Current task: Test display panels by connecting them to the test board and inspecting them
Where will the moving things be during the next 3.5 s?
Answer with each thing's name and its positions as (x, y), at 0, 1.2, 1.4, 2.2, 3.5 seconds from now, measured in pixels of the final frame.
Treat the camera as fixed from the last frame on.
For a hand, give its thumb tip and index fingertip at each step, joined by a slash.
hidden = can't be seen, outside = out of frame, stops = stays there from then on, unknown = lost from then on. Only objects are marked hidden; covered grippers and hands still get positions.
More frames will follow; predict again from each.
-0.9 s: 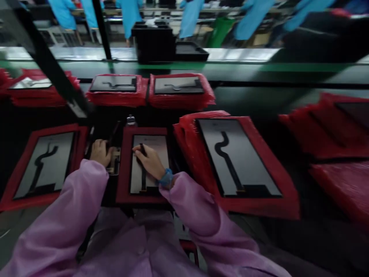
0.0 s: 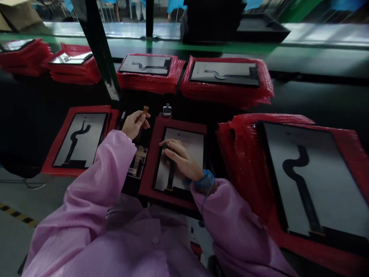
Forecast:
test board ribbon cable: (143, 120) (161, 148) (161, 149) hidden hidden
left hand: (148, 114)/(149, 118) (162, 148)/(162, 151) (162, 149)/(162, 152) (163, 148)/(161, 151) (166, 150)/(162, 152)

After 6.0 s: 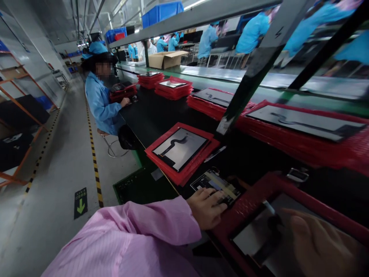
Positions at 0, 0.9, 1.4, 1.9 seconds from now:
display panel with black flex cable: (294, 242) (294, 242) (294, 242) (312, 227)
left hand: (220, 212)/(225, 204) (229, 232)/(231, 218) (238, 250)/(237, 234) (230, 236)/(234, 230)

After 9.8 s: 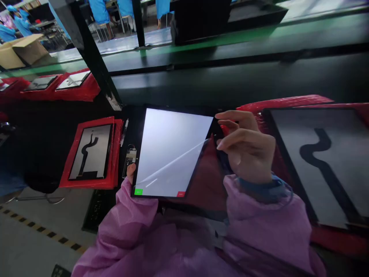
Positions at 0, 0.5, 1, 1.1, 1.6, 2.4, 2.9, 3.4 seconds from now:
display panel with black flex cable: (172, 152) (174, 154) (182, 150) (187, 156) (188, 162) (197, 162) (185, 154) (182, 157)
test board ribbon cable: hidden hidden hidden hidden (146, 136) (146, 136) (146, 136) (154, 141)
right hand: (215, 143)/(218, 152) (209, 122)/(211, 111) (197, 137)/(186, 110) (195, 138)/(180, 116) (196, 137)/(180, 126) (205, 141)/(197, 128) (204, 153)/(203, 137) (158, 142)/(158, 148)

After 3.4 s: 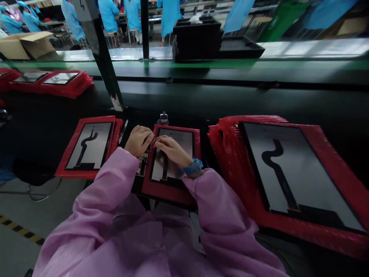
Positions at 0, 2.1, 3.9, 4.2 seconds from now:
display panel with black flex cable: (173, 156) (176, 154) (89, 141) (89, 141)
red bubble wrap sleeve: (172, 164) (171, 158) (88, 145) (88, 145)
test board ribbon cable: (150, 140) (144, 130) stops
left hand: (151, 134)/(153, 137) (153, 168)/(151, 157) (232, 205)/(232, 193) (286, 205)/(257, 202)
right hand: (154, 141)/(153, 147) (209, 122)/(208, 123) (159, 117)/(170, 103) (174, 122)/(177, 113)

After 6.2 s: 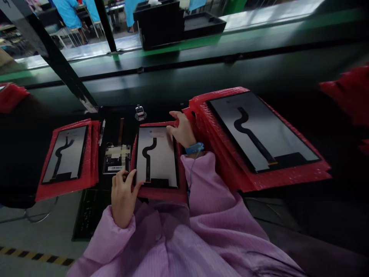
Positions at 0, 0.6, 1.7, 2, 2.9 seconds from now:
blue pen: hidden hidden (190, 185) (192, 183) (197, 177)
blue pen cap: hidden hidden (171, 201) (142, 169) (144, 169)
left hand: (142, 180)/(134, 169) (142, 185)/(143, 179) (169, 205)/(175, 219) (142, 173)/(147, 173) (144, 171)/(147, 167)
right hand: (170, 127)/(169, 115) (192, 153)/(194, 153) (180, 184)/(178, 197) unknown

